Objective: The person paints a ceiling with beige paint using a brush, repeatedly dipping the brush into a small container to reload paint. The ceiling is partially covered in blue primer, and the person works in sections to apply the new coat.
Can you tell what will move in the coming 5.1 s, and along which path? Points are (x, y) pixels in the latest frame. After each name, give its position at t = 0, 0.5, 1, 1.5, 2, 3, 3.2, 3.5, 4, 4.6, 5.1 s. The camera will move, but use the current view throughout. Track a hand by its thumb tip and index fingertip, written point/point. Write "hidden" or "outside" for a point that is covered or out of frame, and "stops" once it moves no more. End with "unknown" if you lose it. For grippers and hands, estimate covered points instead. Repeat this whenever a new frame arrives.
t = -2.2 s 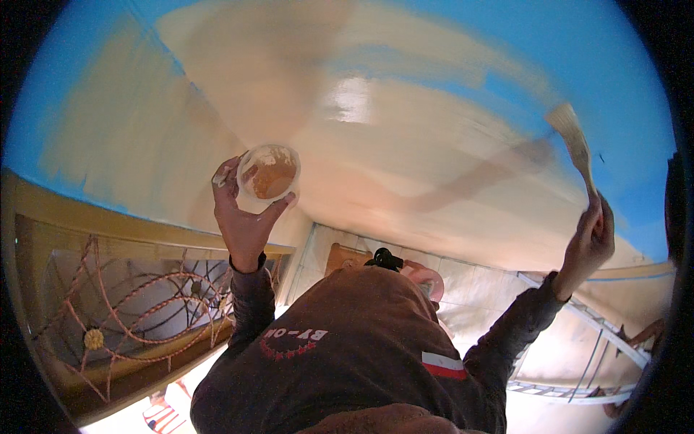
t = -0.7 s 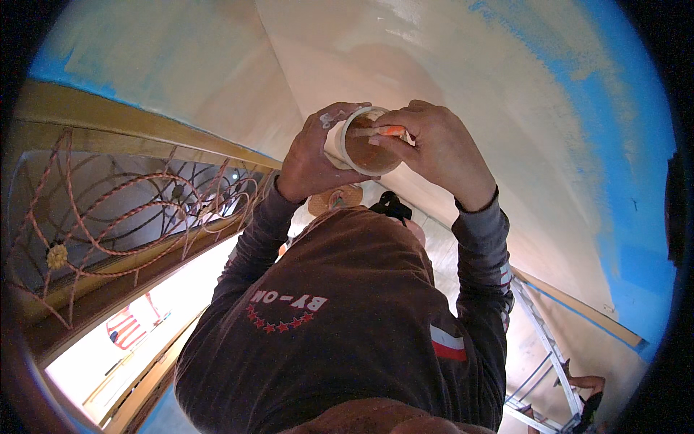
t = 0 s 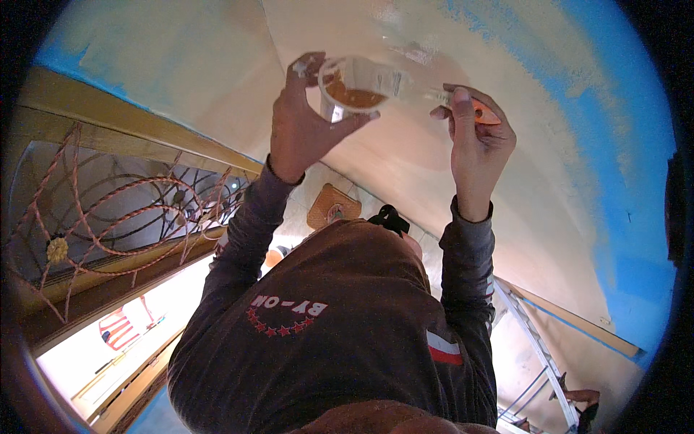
clear plastic paint cup: (352, 87) (350, 35) (368, 38) (353, 53) (310, 83) (331, 94) (323, 100) (308, 107) (319, 103) (324, 116) (279, 133)
paintbrush with orange handle: (423, 93) (441, 22) (565, 159) (574, 179) (400, 20) (587, 214) (541, 133) (401, 6) (584, 195) (424, 62) (342, 5)
left hand: (372, 117)/(321, 57) (379, 59)/outside (387, 65)/(334, 3) (370, 78)/(318, 23) (327, 103)/(277, 59) (346, 123)/(298, 64) (339, 129)/(290, 73) (321, 130)/(275, 80) (337, 131)/(292, 75) (340, 146)/(294, 91) (303, 155)/(252, 115)
right hand: (455, 94)/(447, 91) (454, 29)/(457, 17) (572, 188)/(576, 179) (577, 238)/(580, 215) (412, 72)/(407, 35) (581, 248)/(593, 236) (545, 181)/(557, 169) (411, 41)/(421, 23) (580, 223)/(585, 217) (444, 122)/(449, 119) (354, 27)/(358, 14)

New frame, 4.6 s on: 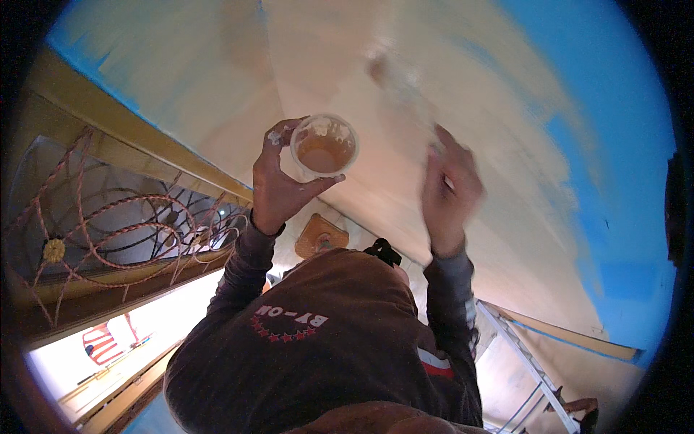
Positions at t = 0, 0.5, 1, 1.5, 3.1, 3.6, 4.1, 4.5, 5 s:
clear plastic paint cup: (324, 146) (282, 160) (296, 148) (287, 156) (302, 151) (320, 147) (329, 151) (313, 156) (326, 151)
paintbrush with orange handle: (414, 100) (345, 45) (342, 51) (441, 104) (353, 33) (573, 188) (424, 57) (453, 42) (565, 184)
left hand: (338, 175)/(299, 123) (303, 182)/(258, 142) (313, 174)/(270, 129) (306, 180)/(263, 137) (318, 177)/(279, 132) (328, 176)/(298, 125) (339, 181)/(310, 123) (325, 185)/(290, 133) (334, 179)/(307, 125)
right hand: (431, 153)/(435, 150) (355, 67)/(358, 54) (355, 82)/(359, 61) (446, 139)/(451, 126) (364, 62)/(367, 44) (576, 226)/(585, 214) (446, 106)/(453, 91) (461, 78)/(468, 59) (565, 222)/(573, 213)

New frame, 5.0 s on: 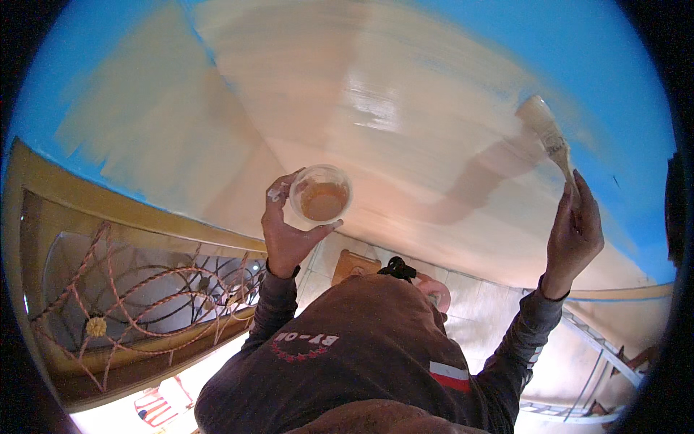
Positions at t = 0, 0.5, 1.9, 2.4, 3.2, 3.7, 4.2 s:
clear plastic paint cup: (321, 195) (321, 196) (313, 199) (305, 198) (308, 194) (358, 229) (465, 252)
paintbrush with orange handle: (557, 150) (613, 210) (537, 203) (584, 246) (473, 195) (611, 235) (649, 271)
left hand: (336, 218)/(296, 176) (339, 220)/(301, 175) (327, 223)/(291, 179) (317, 219)/(286, 179) (321, 211)/(299, 172) (367, 248)/(345, 192) (458, 275)/(464, 220)
right hand: (568, 188)/(574, 175) (616, 241)/(619, 235) (541, 228)/(546, 222) (573, 260)/(580, 260) (471, 229)/(483, 221) (613, 259)/(614, 255) (634, 279)/(639, 280)

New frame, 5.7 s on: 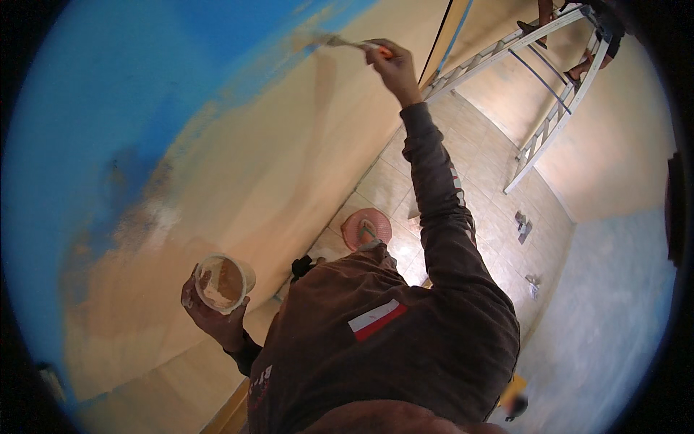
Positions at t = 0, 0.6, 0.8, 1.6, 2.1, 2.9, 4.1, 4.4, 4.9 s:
clear plastic paint cup: (223, 282) (226, 282) (228, 279) (227, 282) (229, 288) (229, 290) (232, 288) (249, 265) (285, 217)
paintbrush with orange handle: (345, 43) (287, 104) (340, 74) (288, 109) (340, 65) (364, 67) (381, 48) (299, 124) (313, 192)
left hand: (250, 291)/(196, 275) (251, 290)/(196, 273) (253, 289)/(198, 271) (257, 296)/(200, 273) (257, 300)/(199, 285) (256, 299)/(199, 286) (257, 300)/(201, 284) (272, 275)/(223, 253) (298, 235)/(255, 206)
right hand: (368, 49)/(362, 45) (303, 130)/(308, 109) (346, 98)/(352, 84) (319, 112)/(310, 101) (353, 90)/(357, 76) (381, 91)/(377, 78) (383, 69)/(384, 59) (325, 135)/(325, 122) (332, 184)/(326, 180)

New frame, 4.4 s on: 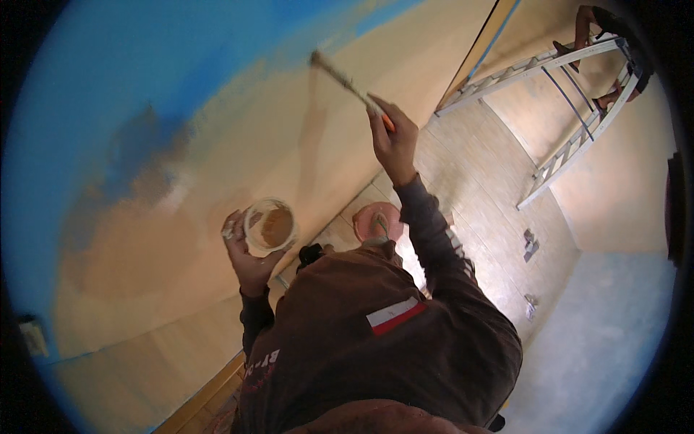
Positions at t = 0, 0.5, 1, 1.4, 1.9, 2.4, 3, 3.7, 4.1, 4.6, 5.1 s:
clear plastic paint cup: (270, 227) (317, 183) (337, 174) (335, 172) (333, 154) (336, 148) (341, 125) (330, 119) (323, 128) (327, 137) (331, 142)
paintbrush with orange handle: (351, 89) (360, 155) (341, 157) (342, 162) (362, 133) (379, 122) (390, 67) (439, 30) (405, 36) (396, 48) (457, 19)
left hand: (294, 242)/(244, 210) (328, 203)/(288, 166) (350, 199)/(310, 152) (350, 194)/(312, 150) (347, 177)/(304, 137) (350, 170)/(307, 126) (358, 144)/(312, 104) (346, 137)/(304, 100) (340, 148)/(298, 111) (341, 158)/(300, 117) (344, 166)/(303, 122)
right hand: (376, 105)/(377, 92) (382, 150)/(376, 145) (345, 158)/(346, 151) (349, 162)/(348, 154) (383, 115)/(378, 121) (409, 104)/(398, 111) (424, 70)/(409, 65) (461, 42)/(453, 39) (423, 38)/(413, 36) (427, 47)/(417, 44) (475, 31)/(467, 28)

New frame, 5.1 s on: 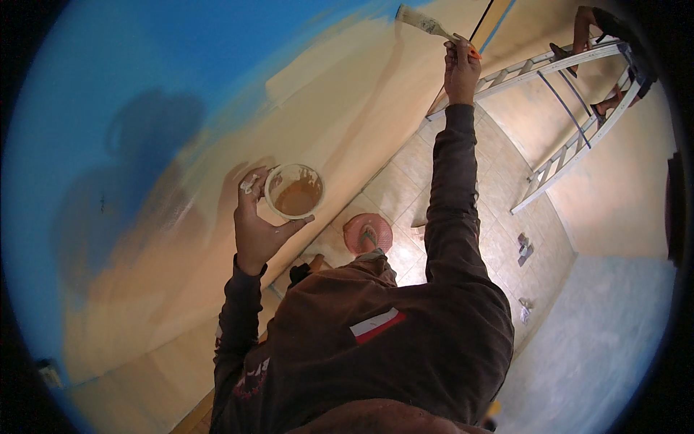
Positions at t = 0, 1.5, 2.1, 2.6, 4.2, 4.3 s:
clear plastic paint cup: (294, 191) (299, 194) (294, 200) (289, 205) (292, 216) (293, 215)
paintbrush with orange handle: (439, 30) (427, 52) (384, 61) (474, 11) (463, 4) (462, 2)
left hand: (309, 215)/(264, 171) (314, 219)/(269, 171) (311, 224)/(265, 176) (305, 228)/(262, 181) (306, 241)/(263, 192) (306, 241)/(262, 193)
right hand: (460, 44)/(451, 40) (430, 66)/(429, 58) (385, 77)/(390, 65) (473, 17)/(478, 14) (465, 13)/(467, 10) (460, 9)/(461, 7)

